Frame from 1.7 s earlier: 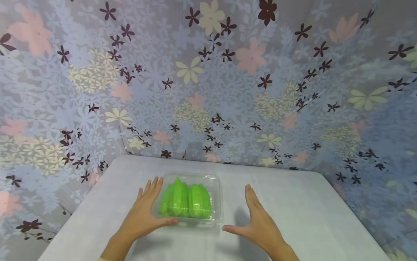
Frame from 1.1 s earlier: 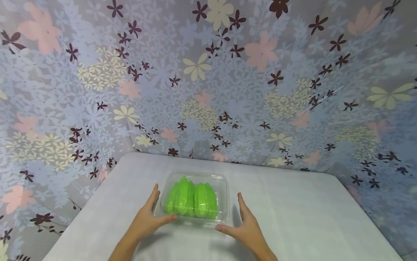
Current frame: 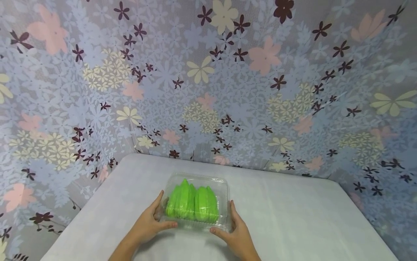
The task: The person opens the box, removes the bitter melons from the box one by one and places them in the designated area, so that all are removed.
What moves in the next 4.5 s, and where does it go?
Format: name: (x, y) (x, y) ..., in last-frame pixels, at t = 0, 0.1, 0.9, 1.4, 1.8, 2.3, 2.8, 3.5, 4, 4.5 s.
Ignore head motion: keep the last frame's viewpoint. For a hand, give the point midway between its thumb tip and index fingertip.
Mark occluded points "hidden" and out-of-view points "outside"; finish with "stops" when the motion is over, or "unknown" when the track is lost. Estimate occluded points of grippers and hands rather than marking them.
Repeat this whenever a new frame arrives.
left hand: (176, 205) (176, 204) (174, 203) (173, 201) (172, 201) (172, 197) (177, 200) (183, 188) (187, 187) (182, 190)
right hand: (227, 211) (227, 211) (226, 210) (225, 211) (225, 211) (227, 210) (229, 209) (235, 192) (235, 190) (227, 190)

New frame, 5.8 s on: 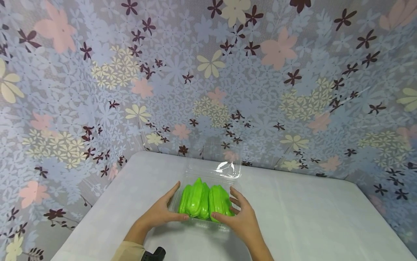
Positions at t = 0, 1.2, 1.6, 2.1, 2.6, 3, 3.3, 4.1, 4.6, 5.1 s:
green bitter melon: (217, 202) (215, 202) (214, 202) (213, 201) (213, 200) (215, 199) (216, 199) (218, 197) (221, 194) (226, 191)
right hand: (226, 197) (220, 201) (221, 202) (219, 204) (218, 205) (220, 203) (221, 202) (224, 200) (226, 196) (231, 194)

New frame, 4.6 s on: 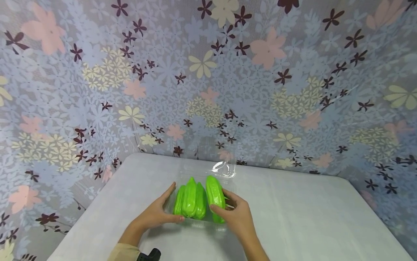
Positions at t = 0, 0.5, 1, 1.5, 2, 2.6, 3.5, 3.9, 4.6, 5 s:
green bitter melon: (215, 193) (220, 190) (226, 188) (233, 187) (239, 186) (250, 185) (264, 186) (271, 187) (283, 192) (286, 195)
right hand: (220, 196) (225, 193) (230, 190) (237, 188) (244, 186) (255, 185) (270, 186) (277, 188) (289, 192) unknown

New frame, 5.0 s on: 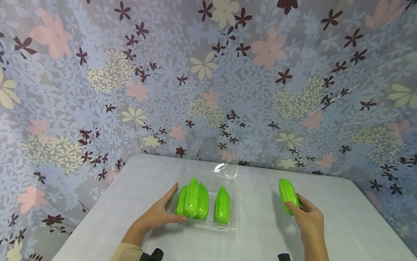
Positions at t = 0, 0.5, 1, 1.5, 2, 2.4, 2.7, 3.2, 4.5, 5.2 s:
green bitter melon: (289, 195) (293, 199) (293, 199) (303, 194) (305, 199) (304, 208) (303, 209) (300, 204) stops

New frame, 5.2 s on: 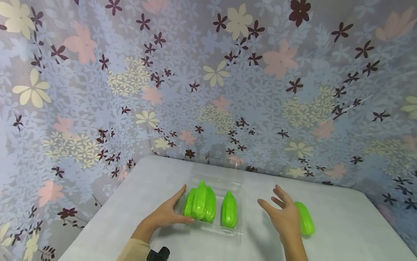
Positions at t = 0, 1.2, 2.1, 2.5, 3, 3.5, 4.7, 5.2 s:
green bitter melon: (200, 200) (200, 200) (200, 200) (200, 200) (200, 200) (200, 199) (201, 198) (206, 194)
right hand: (273, 190) (233, 194) (215, 197) (208, 199) (204, 200) (203, 200) (206, 203) (211, 197)

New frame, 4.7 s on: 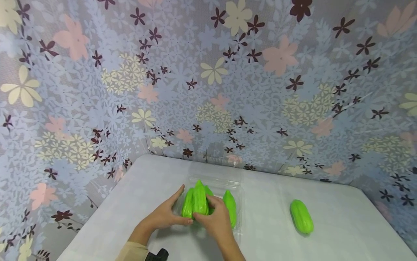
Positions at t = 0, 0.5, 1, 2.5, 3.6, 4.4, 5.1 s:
green bitter melon: (200, 198) (205, 194) (213, 188) (248, 184) (269, 192) (280, 205) (284, 209)
right hand: (205, 203) (210, 197) (219, 192) (255, 188) (276, 196) (287, 207) (291, 212)

